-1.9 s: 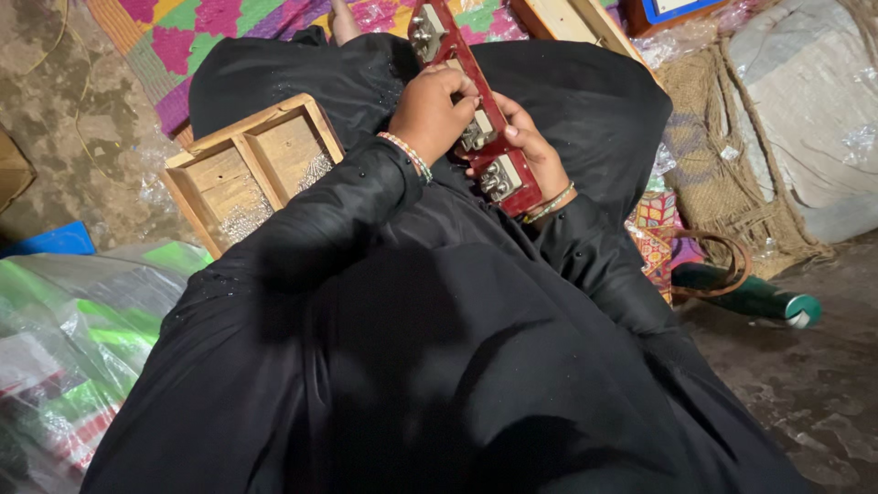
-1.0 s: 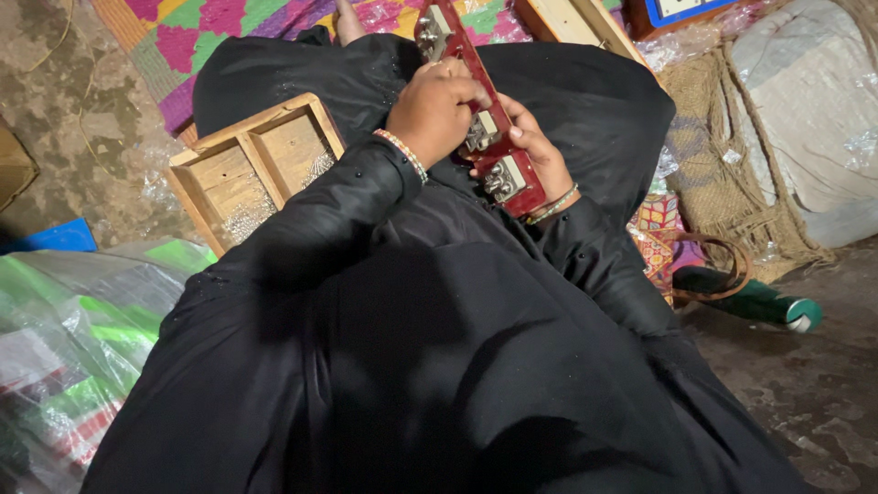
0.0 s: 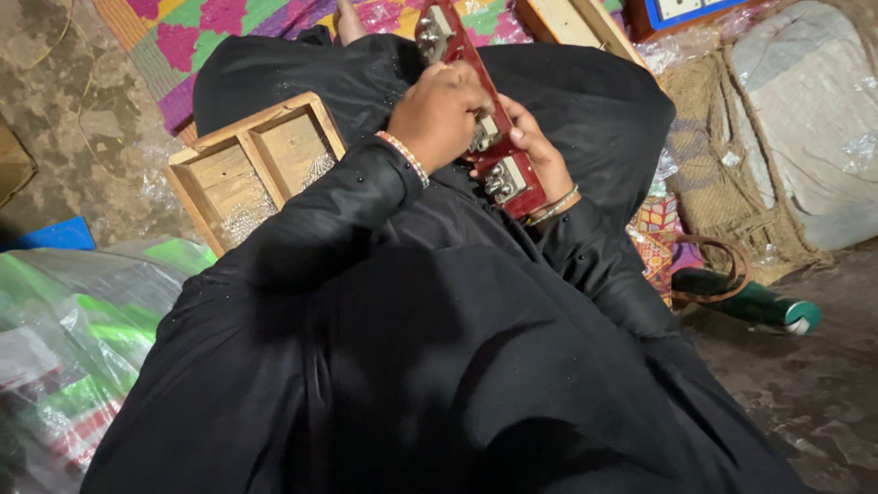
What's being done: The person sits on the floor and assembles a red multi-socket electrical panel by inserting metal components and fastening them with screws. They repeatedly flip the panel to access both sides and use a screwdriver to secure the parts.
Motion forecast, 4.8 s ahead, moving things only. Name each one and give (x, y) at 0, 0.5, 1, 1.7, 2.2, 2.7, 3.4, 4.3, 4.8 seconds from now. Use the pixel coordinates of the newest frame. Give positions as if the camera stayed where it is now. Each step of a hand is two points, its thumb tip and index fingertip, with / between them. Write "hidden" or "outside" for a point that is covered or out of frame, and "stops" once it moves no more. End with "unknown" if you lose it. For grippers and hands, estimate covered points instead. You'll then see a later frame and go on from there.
red socket panel: (486, 110) (485, 109) (476, 108) (473, 92) (479, 91) (487, 93) (480, 90) (473, 97) (479, 96)
left hand: (470, 106)/(483, 109) (469, 116)/(489, 112) (287, 96)/(282, 91) (252, 198)/(247, 187) (268, 197)/(266, 196) (313, 149)/(306, 146) (445, 107)/(443, 108) (461, 112)/(458, 117) (463, 110)/(462, 113)
right hand: (513, 128)/(488, 94) (514, 128)/(490, 93) (523, 128)/(491, 82) (532, 114)/(494, 83) (541, 124)/(501, 74) (546, 125)/(506, 75) (543, 127)/(504, 81) (536, 131)/(497, 85) (541, 128)/(505, 86)

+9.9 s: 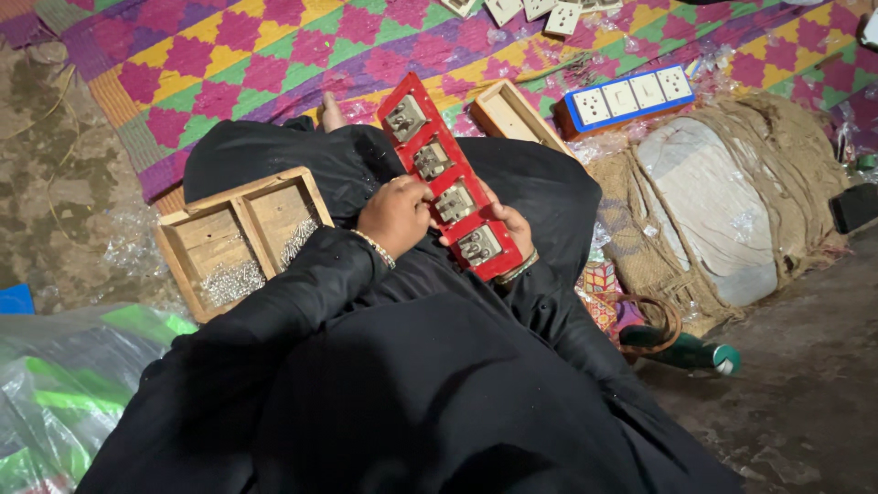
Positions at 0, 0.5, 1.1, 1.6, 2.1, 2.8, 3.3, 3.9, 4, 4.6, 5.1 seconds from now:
red socket panel: (444, 181) (444, 180) (445, 180) (441, 180) (436, 179) (429, 182) (429, 180) (421, 187) (420, 183) (415, 194) (412, 196)
left hand: (422, 201)/(428, 196) (423, 202)/(430, 196) (424, 204)/(432, 199) (422, 207)/(428, 200) (410, 207)/(418, 197) (401, 190)/(395, 190) (261, 205)/(269, 197) (215, 236)/(215, 230) (210, 261)/(202, 256) (234, 269)/(231, 266) (312, 222)/(307, 221)
right hand: (496, 205)/(465, 174) (495, 205)/(461, 173) (494, 204)/(462, 172) (492, 205)/(458, 173) (488, 205)/(455, 174) (479, 210)/(447, 170) (478, 207)/(446, 169) (465, 209)/(436, 171) (463, 210)/(433, 172) (455, 214)/(431, 185) (451, 213)/(441, 203)

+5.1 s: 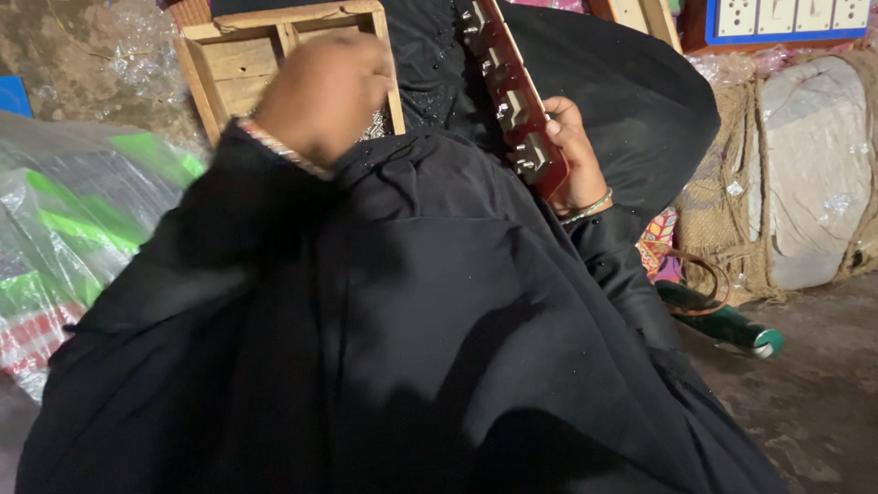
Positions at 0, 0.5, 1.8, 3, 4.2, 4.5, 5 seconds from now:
red socket panel: (509, 85) (521, 86) (525, 73) stops
left hand: (386, 85)/(378, 80) (517, 115)/(518, 110) (528, 114)/(528, 116) (534, 112)/(529, 116) (527, 116)/(536, 115) stops
right hand: (551, 123)/(540, 106) (554, 130)/(541, 109) (541, 161)/(544, 112) (545, 163)/(551, 121) stops

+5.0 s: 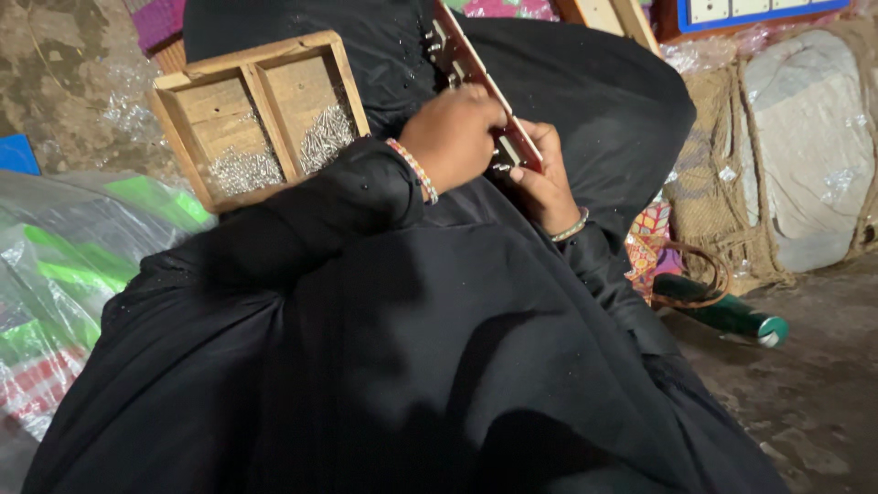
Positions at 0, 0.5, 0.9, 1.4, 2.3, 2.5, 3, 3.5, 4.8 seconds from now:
red socket panel: (488, 85) (478, 81) (474, 99) (479, 94) (485, 92) (492, 90) stops
left hand: (488, 131)/(503, 124) (478, 124)/(497, 112) (205, 111)/(207, 109) (244, 165)/(244, 161) (465, 138)/(462, 134) (506, 146)/(497, 145) (518, 148)/(518, 147) stops
right hand: (516, 170)/(518, 125) (515, 167)/(515, 124) (513, 171)/(518, 124) (511, 175)/(517, 124) (516, 171)/(527, 130) (520, 169)/(533, 142) (517, 176)/(544, 153) (515, 178)/(539, 156) (512, 179)/(538, 158)

